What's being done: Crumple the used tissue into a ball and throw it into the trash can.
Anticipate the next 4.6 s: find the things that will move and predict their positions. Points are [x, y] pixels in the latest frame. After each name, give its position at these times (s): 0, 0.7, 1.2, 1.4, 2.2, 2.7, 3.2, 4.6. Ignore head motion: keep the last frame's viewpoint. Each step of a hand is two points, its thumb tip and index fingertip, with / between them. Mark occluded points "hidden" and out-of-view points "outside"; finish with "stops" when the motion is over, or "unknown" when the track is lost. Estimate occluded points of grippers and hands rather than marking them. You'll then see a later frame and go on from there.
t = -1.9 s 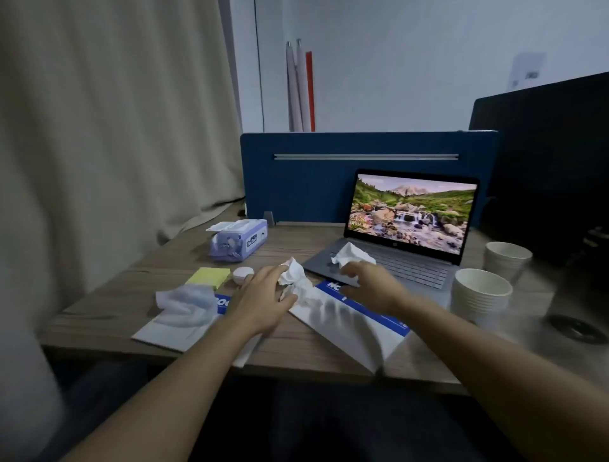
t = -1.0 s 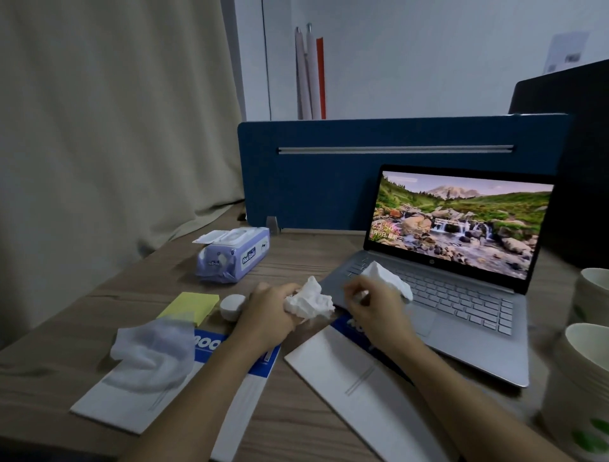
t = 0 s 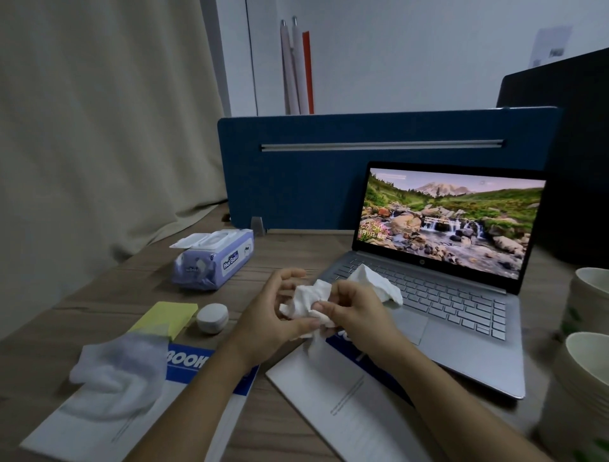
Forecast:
crumpled white tissue: [308, 305] [295, 315] [293, 306] [300, 308] [308, 314] [288, 330] [288, 339] outside
small white tissue: [377, 284] [348, 297] [317, 306] [323, 304] hidden hidden hidden hidden
translucent wet wipe: [119, 375] [119, 375] [119, 375] [119, 375] [119, 375] [135, 372] [158, 355] hidden
left hand: [320, 320]/[306, 275] [296, 304]/[297, 293] [298, 300]/[304, 287] [305, 297]/[311, 284] [307, 306]/[302, 278] [141, 370]/[145, 333] [141, 359]/[145, 356] [396, 410]/[409, 376]
right hand: [315, 302]/[325, 309] [359, 296]/[353, 291] [302, 311]/[308, 307] [307, 312]/[310, 306] [314, 304]/[316, 304] [300, 316]/[303, 314] [301, 323]/[303, 323] [424, 412]/[423, 399]

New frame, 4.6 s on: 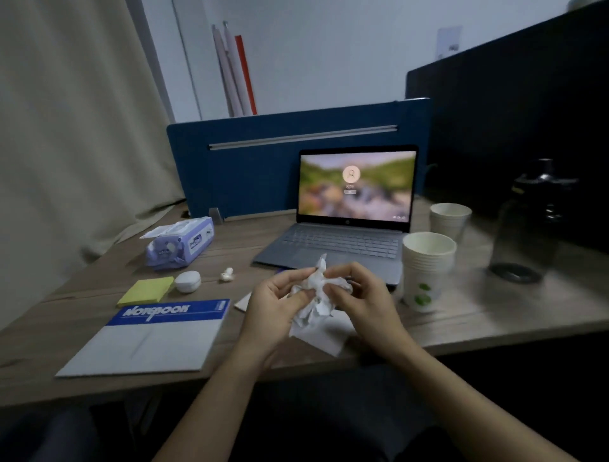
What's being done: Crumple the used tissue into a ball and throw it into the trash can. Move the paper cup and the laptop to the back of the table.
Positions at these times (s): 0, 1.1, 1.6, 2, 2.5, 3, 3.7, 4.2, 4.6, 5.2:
crumpled white tissue: [317, 295] outside outside outside outside hidden hidden hidden hidden hidden
stack of paper cups: [426, 271] [426, 271] [426, 271] [426, 271] [426, 271] [426, 271] [435, 234] [448, 175] [446, 207] [448, 211]
left hand: [312, 290]/[317, 270] outside outside outside [542, 439]/[546, 414] [429, 315]/[430, 294] [435, 250]/[423, 222] [431, 200]/[440, 168] [427, 221]/[430, 192] [323, 238]/[323, 213]
right hand: [327, 286]/[324, 278] outside outside outside outside/[587, 450] [477, 323]/[477, 313] [435, 249]/[447, 223] [447, 186]/[462, 163] [443, 208]/[461, 186] [413, 211]/[428, 177]

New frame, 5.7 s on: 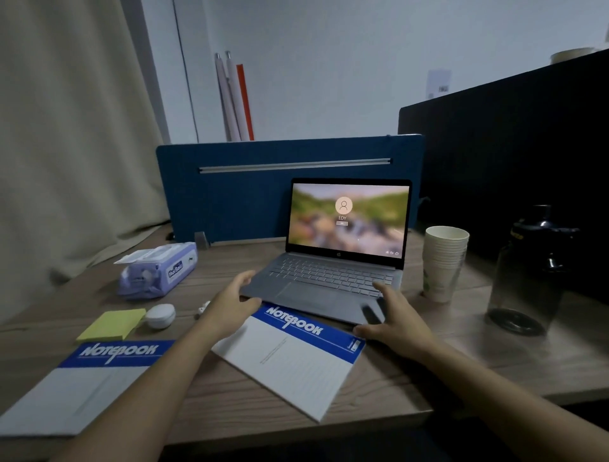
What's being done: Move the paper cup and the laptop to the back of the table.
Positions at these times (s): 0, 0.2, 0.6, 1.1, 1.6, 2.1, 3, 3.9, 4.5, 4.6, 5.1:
silver HP laptop: [338, 257] [339, 256] [324, 249] [300, 240] [295, 236] [294, 234] [289, 228] [293, 228] [290, 237] [284, 246] [299, 253]
left hand: [259, 299]/[254, 270] [260, 298]/[255, 274] [261, 293]/[252, 271] [253, 287]/[249, 266] [254, 280]/[247, 261] [257, 276]/[247, 260] [246, 253]/[245, 244] [248, 251]/[249, 244] [244, 248]/[238, 242] [241, 249]/[229, 243] [245, 253]/[242, 249]
right hand: [352, 331]/[373, 280] [356, 329]/[373, 279] [367, 311]/[364, 271] [356, 285]/[353, 256] [354, 275]/[352, 253] [347, 269]/[353, 252] [292, 204]/[298, 182] [286, 192]/[293, 173] [285, 208]/[294, 200] [289, 236]/[296, 224] [304, 278]/[303, 264]

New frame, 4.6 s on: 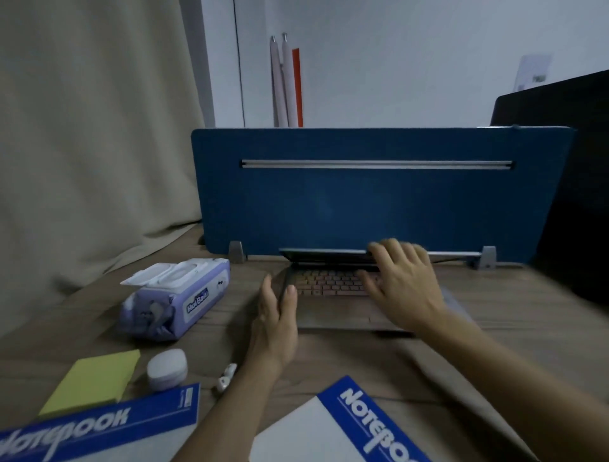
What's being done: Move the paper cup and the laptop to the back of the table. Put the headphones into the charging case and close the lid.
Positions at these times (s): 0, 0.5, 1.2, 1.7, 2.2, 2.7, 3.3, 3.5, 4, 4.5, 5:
silver HP laptop: [352, 286] [373, 296] stops
white earbud charging case: [167, 369] [167, 369] [167, 369] [167, 369] [188, 357] [254, 340] [254, 341] [253, 346] [274, 347] [229, 319] [209, 318]
white earbud: [230, 371] [230, 371] [230, 371] [230, 371] [230, 371] [230, 371] [230, 371] [230, 371] [230, 371] [230, 371] [239, 351]
left hand: [288, 285]/[271, 268] [293, 290]/[288, 278] [319, 320]/[316, 307] [192, 369]/[200, 337] [196, 371]/[189, 343] [258, 351]/[259, 331] [254, 344]/[257, 336] [255, 348]/[258, 339] [266, 380]/[268, 333] [230, 342]/[230, 306] [212, 343]/[210, 305]
right hand: [361, 270]/[370, 252] [379, 339]/[375, 312] [412, 395]/[394, 394] [371, 399]/[364, 389] [284, 358]/[282, 359] [281, 341]/[274, 336] [273, 342]/[267, 334] [265, 346]/[270, 342] [301, 320]/[292, 326] [277, 351]/[264, 337] [216, 381]/[223, 367]

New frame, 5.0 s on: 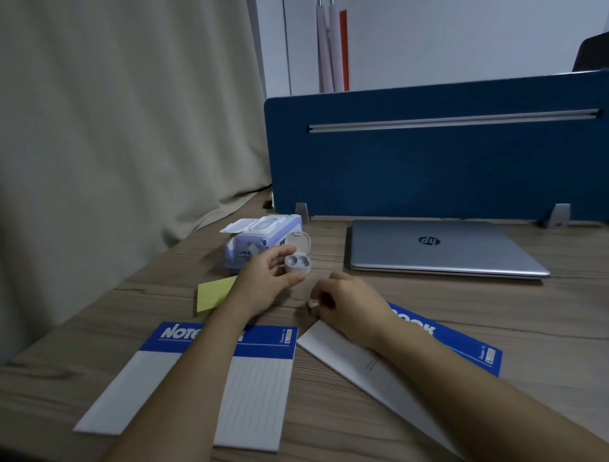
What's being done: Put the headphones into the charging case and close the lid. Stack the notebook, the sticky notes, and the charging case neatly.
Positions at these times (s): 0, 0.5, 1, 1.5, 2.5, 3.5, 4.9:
white earbud charging case: [298, 257] [308, 263] [330, 265] [326, 262] [323, 269] [313, 283] hidden
white earbud: [326, 283] [332, 268] [335, 269] [330, 266] hidden hidden hidden
white earbud: [312, 304] [312, 304] [312, 304] [312, 304] [337, 271] hidden hidden
left hand: [303, 276]/[297, 247] [311, 286]/[304, 257] [331, 292]/[329, 258] [328, 287]/[323, 253] [326, 294]/[324, 262] [321, 296]/[311, 273] [338, 319]/[328, 290]
right hand: [310, 303]/[313, 294] [338, 270]/[337, 270] [339, 266]/[340, 270] [343, 262]/[347, 270] [335, 274]/[330, 267] [353, 264]/[344, 261] [409, 328]/[413, 321]

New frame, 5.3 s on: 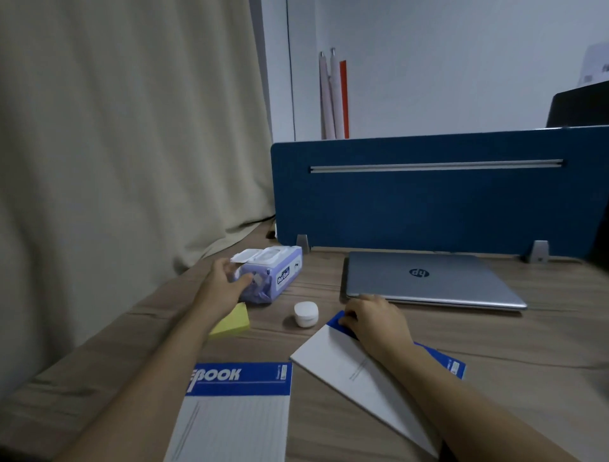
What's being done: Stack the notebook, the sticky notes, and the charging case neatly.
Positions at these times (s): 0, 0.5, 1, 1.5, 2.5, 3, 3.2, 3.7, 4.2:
purple wet wipes pack: [269, 272] [276, 271] [280, 267] [277, 264] [267, 257] stops
left hand: [251, 274]/[233, 264] [268, 271]/[259, 247] [286, 271]/[275, 257] [280, 279]/[273, 252] [354, 290]/[342, 273] [368, 298]/[354, 291] [370, 290]/[359, 284] [370, 285]/[360, 269] [300, 309]/[292, 289]
right hand: [345, 312]/[350, 318] [343, 303]/[343, 313] [340, 305]/[341, 310] [339, 306]/[341, 311] [449, 292]/[451, 289] [493, 305]/[509, 304] [492, 299]/[506, 301] [503, 299]/[512, 287] [411, 324]/[416, 310]

